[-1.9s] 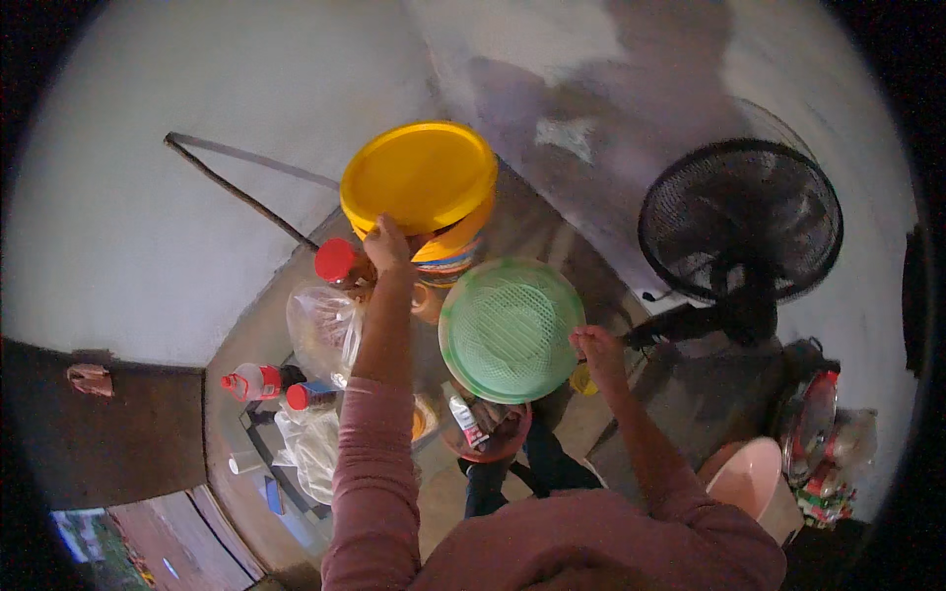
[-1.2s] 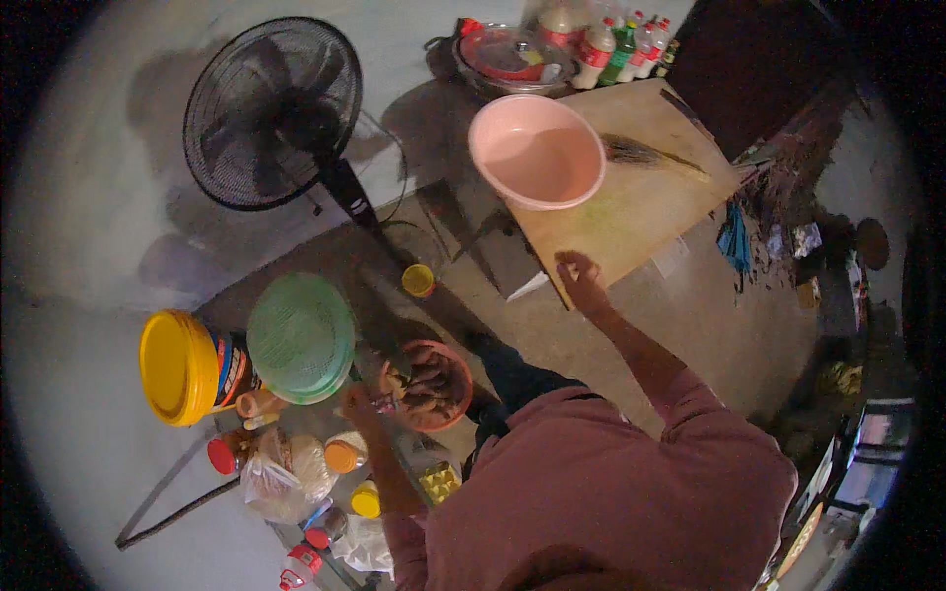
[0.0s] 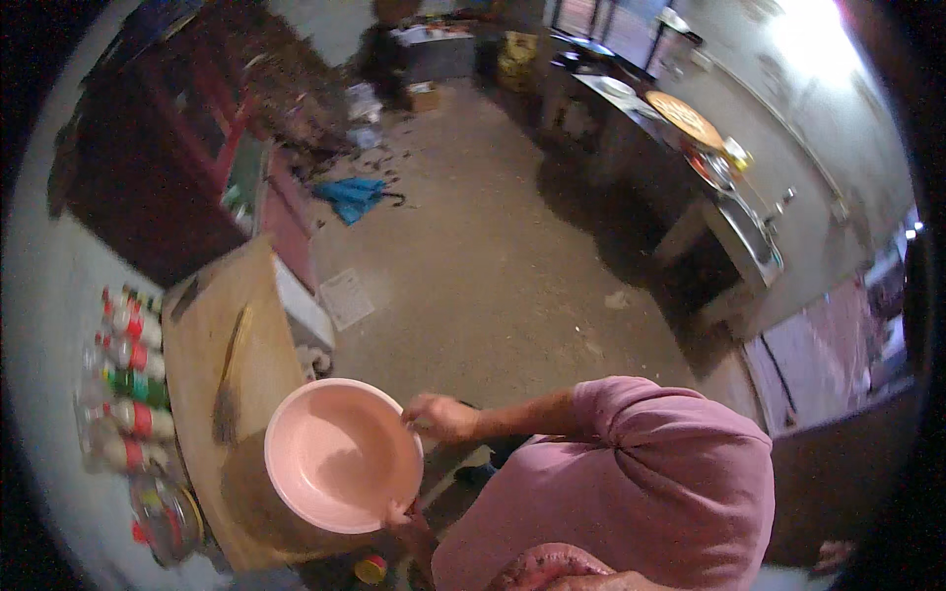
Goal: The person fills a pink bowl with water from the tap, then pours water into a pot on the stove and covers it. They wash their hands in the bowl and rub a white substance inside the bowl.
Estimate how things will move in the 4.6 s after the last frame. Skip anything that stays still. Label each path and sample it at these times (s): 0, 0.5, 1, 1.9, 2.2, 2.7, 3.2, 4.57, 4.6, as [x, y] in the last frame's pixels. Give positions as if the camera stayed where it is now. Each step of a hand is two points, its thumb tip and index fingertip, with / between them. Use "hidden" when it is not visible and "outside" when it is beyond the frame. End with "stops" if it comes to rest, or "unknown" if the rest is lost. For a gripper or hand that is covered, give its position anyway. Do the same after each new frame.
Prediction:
pink plastic basin: [344, 455] [545, 273] [651, 252] [744, 239] stops
left hand: [388, 498]/[385, 491] [516, 326]/[506, 318] [619, 256]/[614, 266] [723, 235]/[718, 242] [729, 227]/[723, 235] [736, 228]/[730, 235] [739, 233]/[734, 241] stops
right hand: [414, 432]/[406, 422] [594, 310]/[586, 310] [658, 300]/[653, 304] [766, 271]/[759, 276] [774, 266]/[771, 267] [762, 239]/[759, 244] [748, 248]/[747, 253] [759, 263]/[756, 267] [759, 263]/[755, 267]

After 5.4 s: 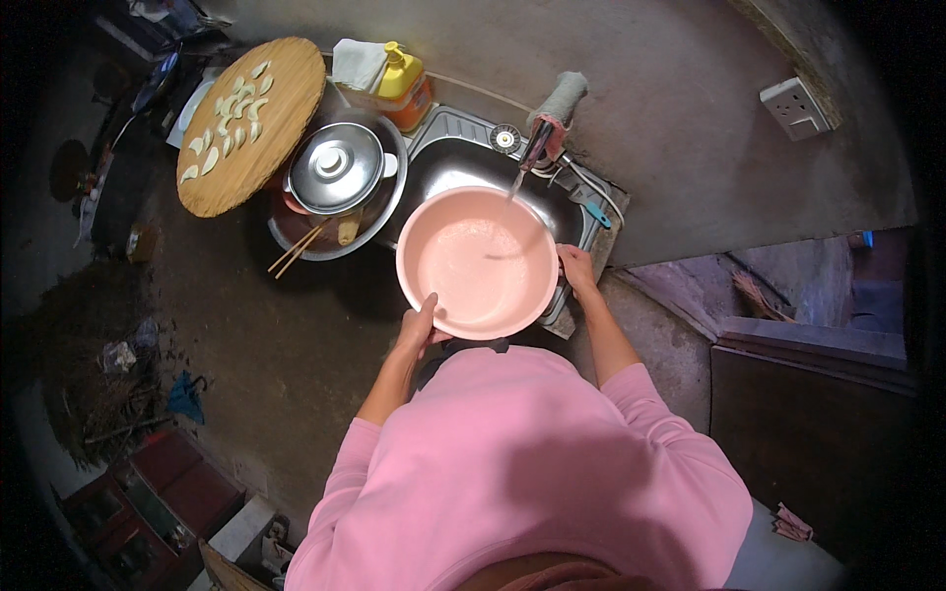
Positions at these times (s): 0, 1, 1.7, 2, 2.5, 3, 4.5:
right hand: [557, 246]/[550, 250] [557, 219]/[554, 222] [548, 183]/[544, 186] stops

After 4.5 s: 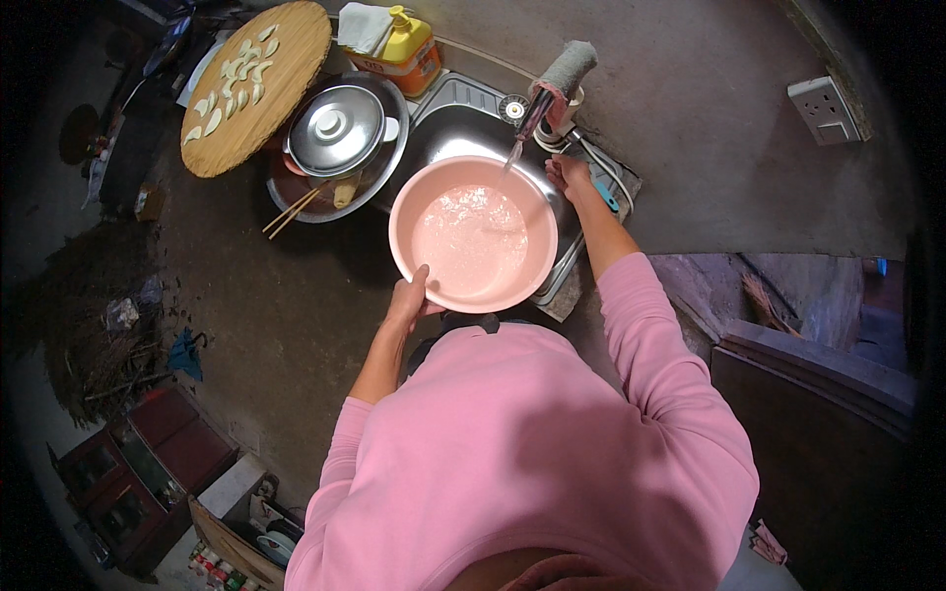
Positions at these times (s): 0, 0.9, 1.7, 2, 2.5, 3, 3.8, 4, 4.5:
pink plastic basin: [473, 233] [473, 234] [491, 244] [532, 264] [553, 278] [545, 285] [558, 299] [572, 300] [650, 329]
left hand: [425, 266]/[432, 280] [426, 267]/[433, 279] [437, 280]/[444, 285] [469, 287]/[474, 291] [494, 291]/[495, 297] [483, 306]/[483, 302] [454, 346]/[449, 358] [477, 328]/[489, 336] [615, 351]/[607, 345]
right hand: [552, 154]/[549, 158] [568, 145]/[560, 145] [569, 224]/[565, 224] [607, 266]/[604, 267] [622, 295]/[619, 296] [605, 306]/[601, 300] [600, 352]/[598, 349] [609, 352]/[606, 348] [677, 375]/[671, 374]

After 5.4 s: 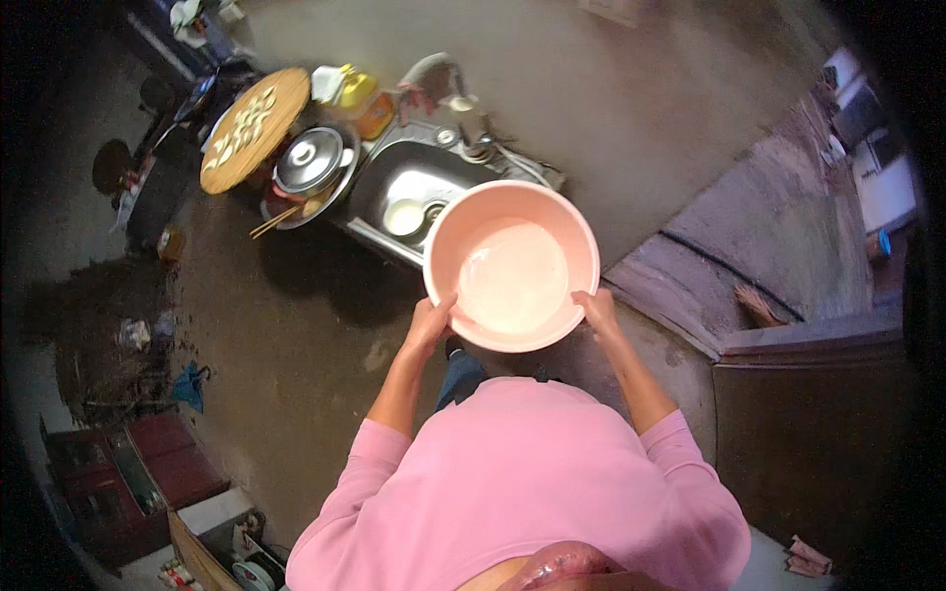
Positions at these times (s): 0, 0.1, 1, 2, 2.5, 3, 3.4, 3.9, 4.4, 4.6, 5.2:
pink plastic basin: [511, 266] [497, 255] [460, 219] [472, 223] stops
orange water scoop: [285, 192] [285, 192] [285, 192] [285, 192] [293, 196] [293, 199] [291, 199] [296, 202] [294, 196] [289, 189] [265, 189]
small steel pot with lid: [309, 161] [309, 161] [309, 161] [309, 161] [309, 161] [309, 160] [303, 158] [300, 157] [298, 149] [302, 143] [312, 140]
left hand: [453, 291]/[459, 302] [437, 285]/[444, 294] [343, 280]/[348, 279] [268, 197]/[266, 195] [274, 191]/[274, 184] [273, 190]/[272, 181] [271, 198]/[273, 190] [273, 207]/[274, 202] [274, 203]/[271, 204] [269, 206]/[265, 205] [245, 223]/[238, 221]
right hand: [573, 294]/[571, 294] [559, 281]/[557, 283] [489, 244]/[495, 247] [496, 255]/[498, 261] [408, 204]/[421, 197] [351, 172]/[361, 158] [350, 159]/[355, 159] [350, 158]/[350, 162] [354, 150]/[354, 156] [364, 144]/[364, 150] [386, 145]/[384, 151]

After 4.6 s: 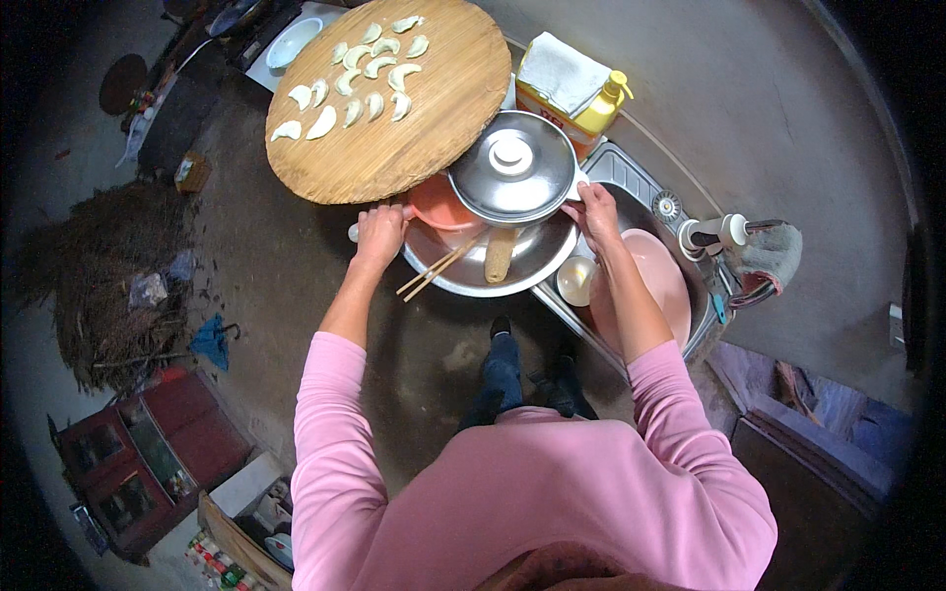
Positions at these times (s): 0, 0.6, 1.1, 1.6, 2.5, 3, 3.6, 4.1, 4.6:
orange water scoop: [443, 202] [422, 217] [400, 297] [444, 306] [687, 312] [690, 318] [680, 334] stops
small steel pot with lid: [511, 167] [545, 182] [510, 180] [497, 188] stops
left hand: [405, 220]/[396, 216] [381, 263]/[367, 257] [367, 362]/[352, 345] [412, 376]/[400, 356] [630, 358]/[623, 329] [631, 367]/[625, 338] [623, 379]/[616, 354] [630, 367]/[622, 347] [629, 363]/[619, 340]
right hand: [580, 181]/[574, 186] [614, 202]/[608, 206] [574, 193]/[570, 198] [547, 211]/[546, 213] [705, 253]/[697, 262] [685, 254]/[682, 267] [678, 249]/[674, 262] [708, 251]/[701, 261] [715, 296]/[701, 300]

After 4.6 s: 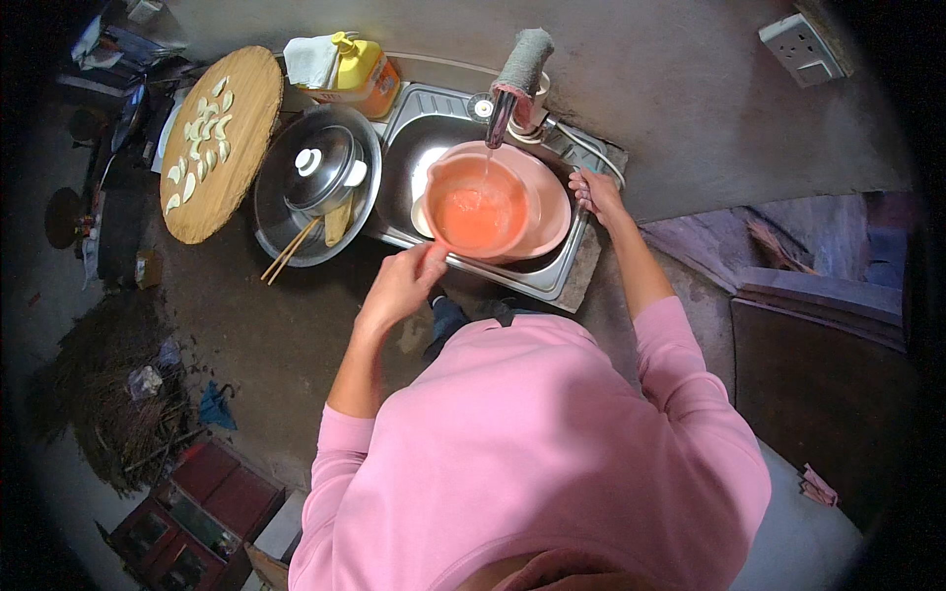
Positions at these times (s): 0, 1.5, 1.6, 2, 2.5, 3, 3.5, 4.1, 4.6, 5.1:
orange water scoop: [476, 205] [429, 146] [432, 149] [471, 181] [470, 198] [477, 195] [475, 196] [477, 199] stops
left hand: [444, 259]/[437, 243] [407, 225]/[403, 193] [412, 228]/[405, 196] [456, 261]/[445, 236] [460, 271]/[455, 250] [468, 274]/[459, 250] [472, 272]/[458, 246] [473, 275]/[462, 256] [478, 273]/[470, 260] [476, 275]/[470, 262]
right hand: [582, 167]/[571, 177] [565, 166]/[557, 176] [560, 157]/[552, 169] [535, 135]/[536, 150] [527, 146]/[540, 162] [549, 160]/[547, 167] [556, 177]/[554, 183] [552, 175]/[549, 182] [551, 168]/[547, 171] [545, 148]/[541, 154]

